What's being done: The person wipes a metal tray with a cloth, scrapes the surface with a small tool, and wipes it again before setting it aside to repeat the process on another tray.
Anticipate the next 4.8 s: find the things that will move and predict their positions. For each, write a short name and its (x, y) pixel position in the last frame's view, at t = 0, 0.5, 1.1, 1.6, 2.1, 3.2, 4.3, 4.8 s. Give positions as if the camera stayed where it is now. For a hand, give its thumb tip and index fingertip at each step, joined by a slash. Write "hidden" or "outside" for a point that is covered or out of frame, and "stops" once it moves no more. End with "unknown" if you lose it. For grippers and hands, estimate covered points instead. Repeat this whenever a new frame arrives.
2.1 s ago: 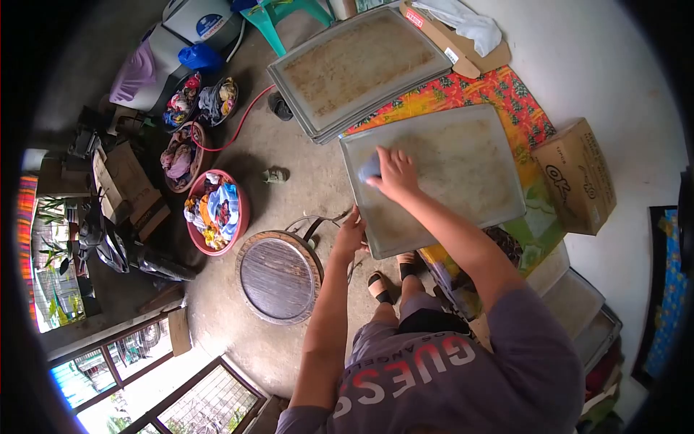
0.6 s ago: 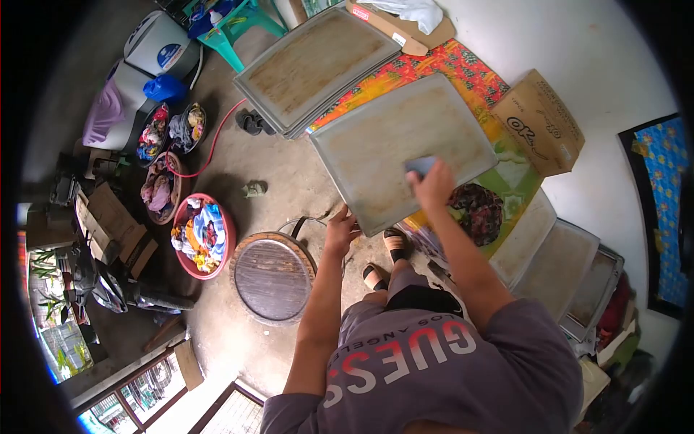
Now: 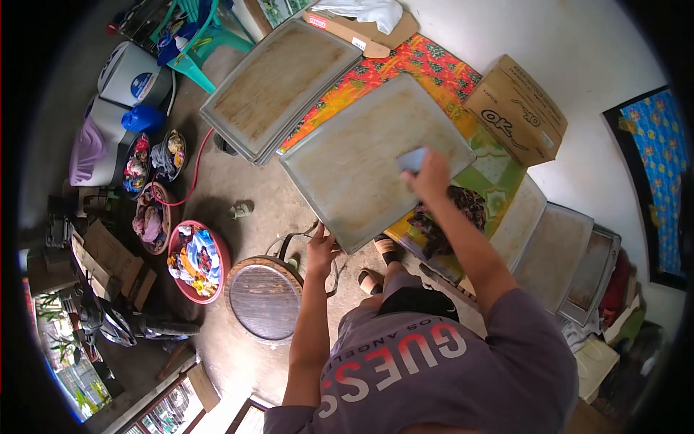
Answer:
dark square scraper: (412, 161) (439, 149) (353, 203) (386, 139) (422, 86) (433, 110) (441, 123) (424, 150)
right hand: (418, 165)/(442, 145) (420, 165)/(445, 149) (358, 209)/(374, 175) (396, 139)/(414, 118) (408, 101)/(425, 77) (425, 120)/(448, 102) (431, 134)/(454, 113) (419, 159)/(439, 144)

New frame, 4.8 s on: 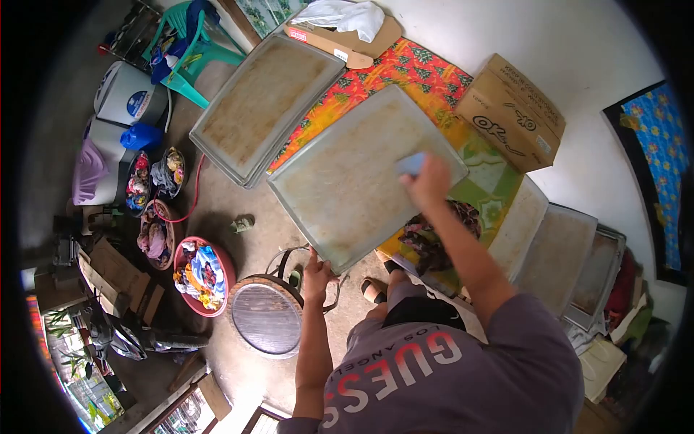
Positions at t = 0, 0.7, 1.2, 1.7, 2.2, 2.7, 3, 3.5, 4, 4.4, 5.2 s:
dark square scraper: (412, 165) (447, 131) (426, 143) (432, 156) (413, 101) (366, 107) (353, 116) (292, 183) (345, 154) (366, 152) (326, 221)
metal baking tray: (367, 177) (361, 178) (360, 176) (363, 175) (361, 173) (360, 174) (356, 176) (352, 179) (345, 184) (353, 182) (356, 183)
right hand: (407, 175)/(427, 158) (436, 138)/(462, 125) (426, 153)/(445, 129) (429, 166)/(449, 139) (404, 113)/(424, 91) (358, 127)/(367, 99) (345, 135)/(355, 107) (301, 189)/(295, 158) (342, 168)/(356, 138) (354, 176)/(368, 146) (330, 227)/(340, 195)

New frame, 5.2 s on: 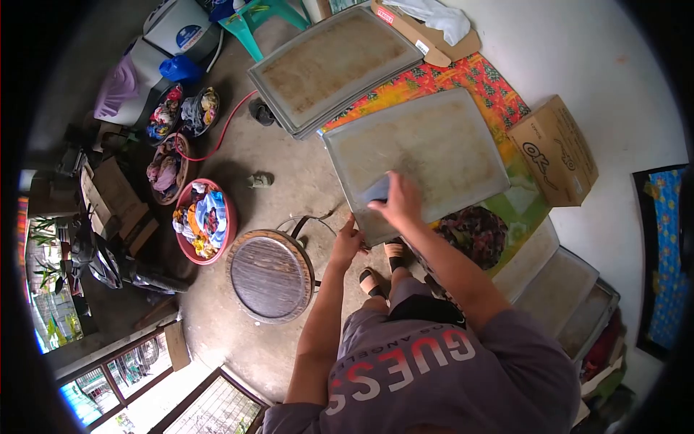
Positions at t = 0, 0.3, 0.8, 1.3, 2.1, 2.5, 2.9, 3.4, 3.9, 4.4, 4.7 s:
dark square scraper: (377, 190) (422, 185) (441, 175) (420, 189) (490, 170) (471, 166) (524, 197) stops
dark pink patterned cloth: (473, 234) (473, 234) (473, 234) (473, 234) (473, 234) (473, 234) (473, 234) (480, 220) (395, 215) (471, 184) (472, 145)
metal baking tray: (415, 164) (416, 164) (418, 167) (424, 170) (427, 168) (424, 164) (429, 166) (429, 166) (429, 166) (418, 163) (418, 160)
left hand: (363, 233)/(353, 215) (366, 239)/(357, 222) (365, 240)/(357, 221) (346, 252)/(347, 238) (367, 241)/(361, 227) (365, 235)/(359, 222) (357, 232)/(349, 217) (354, 231)/(344, 208) (353, 222)/(355, 214) (359, 221)/(340, 199) (358, 223)/(340, 200)
right hand: (374, 199)/(394, 170) (418, 193)/(445, 172) (421, 189)/(450, 173) (414, 198)/(444, 179) (484, 176)/(508, 164) (474, 178)/(494, 161) (523, 197)/(547, 198) (492, 219)/(498, 202) (400, 223)/(403, 204) (477, 191)/(491, 183) (464, 138)/(489, 131)

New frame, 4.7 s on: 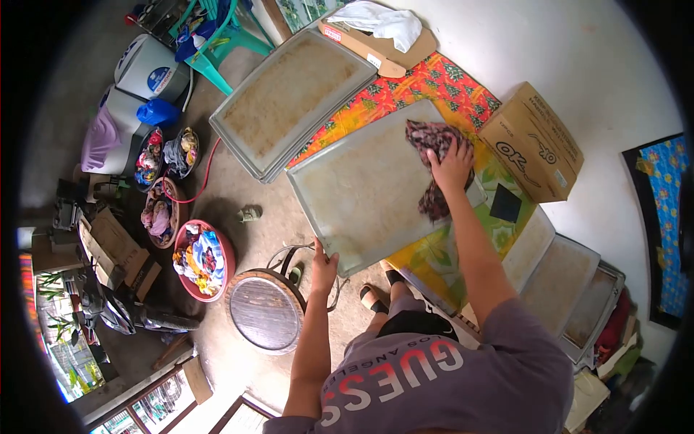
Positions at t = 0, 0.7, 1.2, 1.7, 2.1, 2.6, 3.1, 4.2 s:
dark pink patterned cloth: (439, 157) (306, 210) (351, 219) (321, 267) (322, 248) (321, 220) (354, 307) (381, 168)
left hand: (335, 256)/(315, 236) (308, 244)/(324, 240) (309, 257)/(319, 249) (293, 274)/(322, 259) (293, 278)/(303, 271) (298, 277)/(330, 270) (288, 281)/(296, 266) (335, 246)/(335, 246)
right hand: (430, 152)/(456, 138) (296, 210)/(287, 204) (364, 195)/(355, 185) (323, 268)/(314, 262) (320, 226)/(312, 218) (314, 226)/(302, 214) (347, 291)/(340, 290) (359, 179)/(355, 161)

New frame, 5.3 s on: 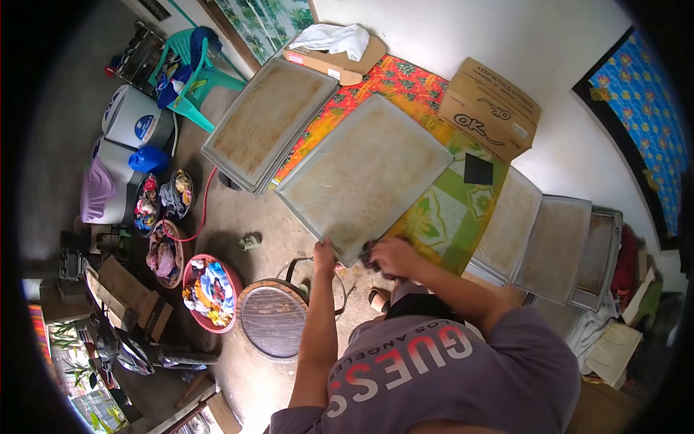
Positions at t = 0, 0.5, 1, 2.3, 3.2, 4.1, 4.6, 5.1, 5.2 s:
dark square scraper: (478, 170) (477, 169) (474, 162) (378, 178) (352, 166) (351, 178) stops
dark pink patterned cloth: (376, 257) (428, 230) stops
left hand: (326, 237)/(326, 240) (313, 249)/(309, 246) (327, 248)/(313, 243) (339, 249)/(321, 241) stops
right hand: (381, 262)/(374, 258) (471, 174)/(498, 167) (464, 161)/(494, 154) (384, 180)/(381, 162) (352, 171)/(348, 156) (348, 192)/(344, 180) (356, 190)/(353, 177) stops

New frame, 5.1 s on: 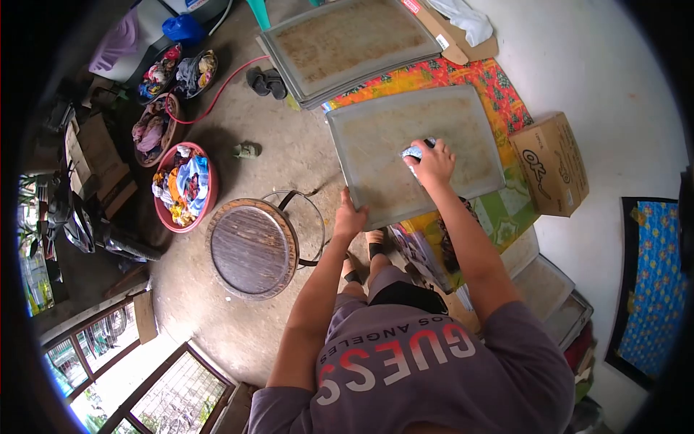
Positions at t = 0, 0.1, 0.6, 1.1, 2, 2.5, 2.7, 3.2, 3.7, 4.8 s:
dark square scraper: (415, 152) (414, 151) (390, 177) (417, 149) (410, 148) (417, 148) (403, 167) (399, 200) (379, 164) (376, 158)
left hand: (364, 207)/(345, 186) (365, 206)/(345, 186) (358, 202)/(347, 189) (356, 201)/(348, 189) (356, 201)/(347, 187) (357, 201)/(342, 184) (391, 208)/(379, 177) (395, 203)/(397, 187) (377, 162)/(367, 158) (375, 161)/(366, 149)
right hand: (408, 160)/(414, 148) (410, 160)/(416, 148) (387, 185)/(390, 170) (408, 162)/(412, 147) (404, 160)/(406, 147) (416, 147)/(415, 135) (414, 161)/(413, 145) (409, 191)/(399, 190) (420, 187)/(435, 172) (421, 187)/(435, 172)

